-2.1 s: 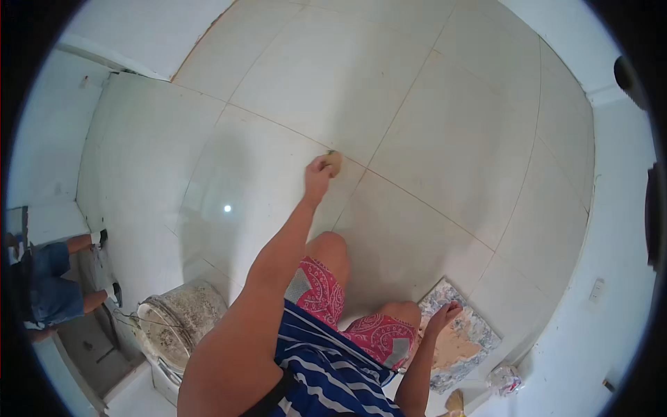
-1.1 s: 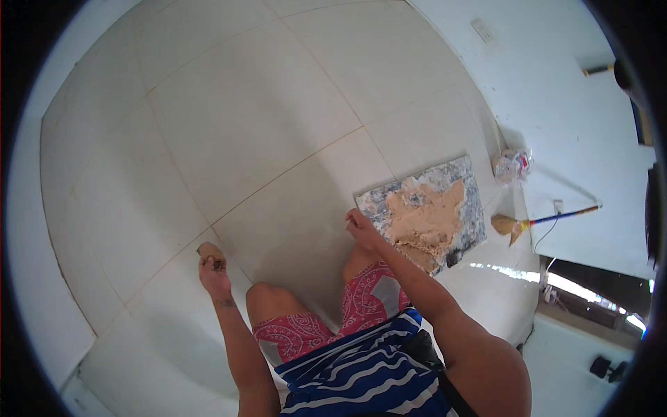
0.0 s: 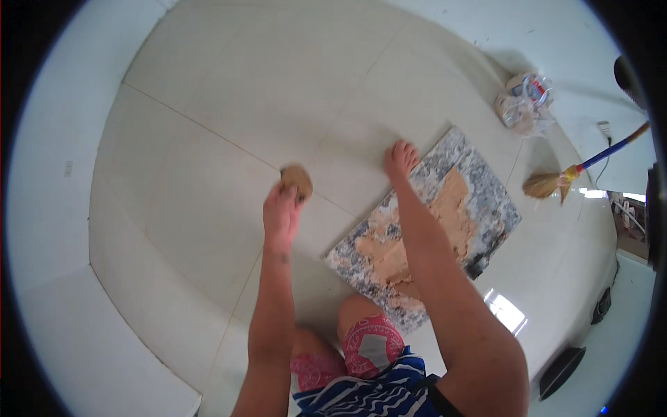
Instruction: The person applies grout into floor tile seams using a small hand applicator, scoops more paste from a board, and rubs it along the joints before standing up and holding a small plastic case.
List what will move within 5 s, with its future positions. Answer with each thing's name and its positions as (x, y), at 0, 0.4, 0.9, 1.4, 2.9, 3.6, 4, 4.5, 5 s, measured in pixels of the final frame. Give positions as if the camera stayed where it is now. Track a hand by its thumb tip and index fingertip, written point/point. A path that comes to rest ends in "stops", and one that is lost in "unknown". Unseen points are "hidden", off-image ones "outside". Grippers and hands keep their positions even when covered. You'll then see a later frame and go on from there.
small grout applicator pad: (296, 182) (330, 112) (383, 39) (363, 72) (358, 99) (362, 85) (359, 74) (367, 62) (338, 50)
left hand: (292, 189)/(292, 177) (326, 115)/(328, 108) (373, 43)/(379, 35) (360, 77)/(363, 73) (354, 106)/(357, 102) (359, 94)/(364, 87) (350, 80)/(361, 75) (354, 62)/(365, 57) (331, 59)/(336, 52)
right hand: (389, 150)/(396, 148) (390, 153)/(395, 153) (384, 163)/(390, 160) (386, 165)/(393, 163) (388, 163)/(395, 159) (383, 162)/(390, 159) stops

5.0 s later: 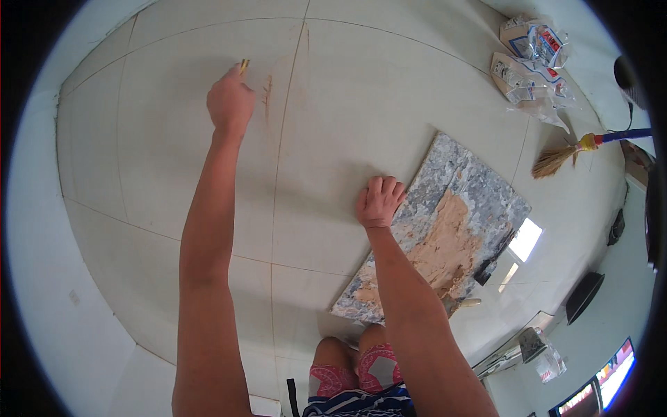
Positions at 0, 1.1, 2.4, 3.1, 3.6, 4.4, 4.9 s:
small grout applicator pad: (243, 67) (273, 161) (291, 99) (285, 145) (282, 177) (290, 163) (297, 154)
left hand: (240, 86)/(242, 70) (260, 177)/(270, 162) (272, 102)/(294, 89) (297, 23)/(307, 12) (261, 176)/(280, 170) (292, 173)/(290, 161) (282, 161)/(283, 152)
right hand: (365, 191)/(373, 185) (374, 186)/(380, 181) (376, 190)/(380, 184) (369, 189)/(374, 185) (375, 188)/(378, 183) (376, 179)/(378, 176) (379, 180)/(382, 175)

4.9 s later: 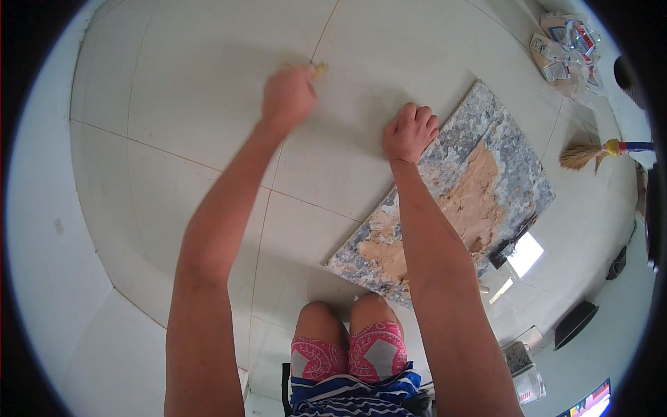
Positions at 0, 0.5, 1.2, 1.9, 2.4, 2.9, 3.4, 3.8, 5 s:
small grout applicator pad: (316, 71) (306, 59) (273, 43) (286, 193) (373, 244) (411, 226) (421, 273) (288, 196) (281, 93)
left hand: (297, 75)/(300, 67) (288, 70)/(300, 58) (258, 57)/(271, 40) (277, 213)/(282, 195) (367, 259)/(375, 245) (406, 241)/(414, 231) (412, 265)/(416, 263) (284, 202)/(285, 184) (272, 110)/(279, 96)

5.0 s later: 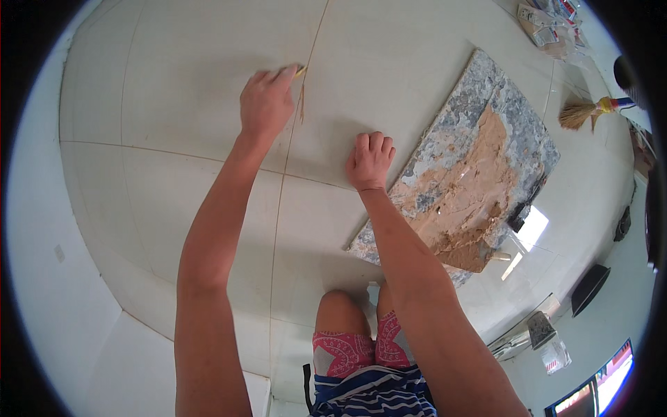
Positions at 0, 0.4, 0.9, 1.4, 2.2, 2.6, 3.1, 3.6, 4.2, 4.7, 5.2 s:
small grout applicator pad: (298, 72) (295, 105) (298, 131) (302, 143) (243, 60) (318, 86) (299, 140) (296, 163) (308, 160) (287, 172) (264, 140)
left hand: (289, 89)/(296, 75) (288, 115)/(297, 100) (280, 134)/(293, 122) (290, 149)/(299, 135) (250, 71)/(248, 59) (305, 93)/(314, 84) (280, 131)/(294, 124) (283, 156)/(294, 146) (298, 167)/(303, 155) (282, 178)/(288, 165) (259, 151)/(260, 140)

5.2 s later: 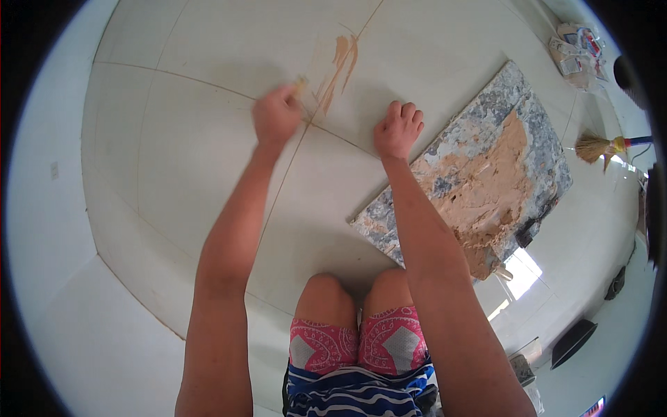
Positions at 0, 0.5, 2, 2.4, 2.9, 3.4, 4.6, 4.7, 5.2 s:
small grout applicator pad: (298, 87) (340, 80) (395, 25) (313, 6) (372, 0) (344, 79) (322, 115) (302, 104) (277, 103)
left hand: (291, 95)/(295, 85) (329, 84)/(342, 74) (362, 28)/(377, 21) (301, 19)/(314, 8) (354, 7)/outside (323, 63)/(343, 58) (308, 102)/(330, 99) (283, 99)/(300, 89) (289, 124)/(294, 109)
right hand: (392, 122)/(393, 113) (387, 129)/(389, 117) (382, 134)/(386, 122) (382, 134)/(385, 122) (385, 135)/(389, 123) (388, 138)/(391, 128) (388, 134)/(390, 123) (390, 132)/(392, 120) (427, 150)/(429, 137)

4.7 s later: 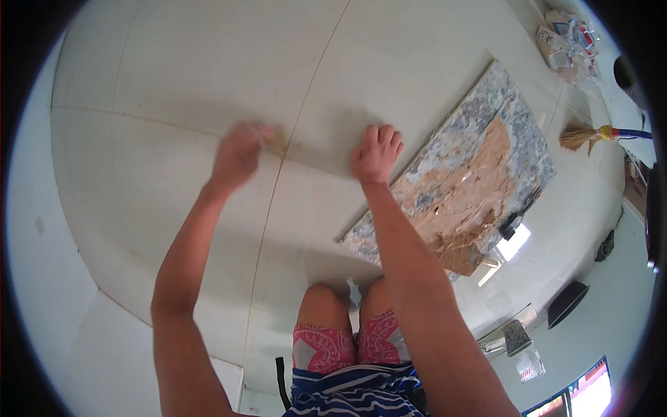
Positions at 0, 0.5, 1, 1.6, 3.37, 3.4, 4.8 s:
small grout applicator pad: (273, 139) (247, 141) (225, 157) (235, 117) (282, 227) (281, 225) (256, 171)
left hand: (252, 135)/(268, 123) (263, 159)/(266, 144) (235, 163)/(231, 153) (241, 124)/(239, 117) (272, 233)/(275, 220) (274, 232)/(277, 218) (247, 182)/(253, 173)
right hand: (367, 147)/(368, 137) (407, 170)/(408, 159) (470, 300)/(475, 295) (449, 311)/(453, 304) (381, 275)/(388, 271) (390, 277)/(397, 274) (427, 274)/(424, 282)

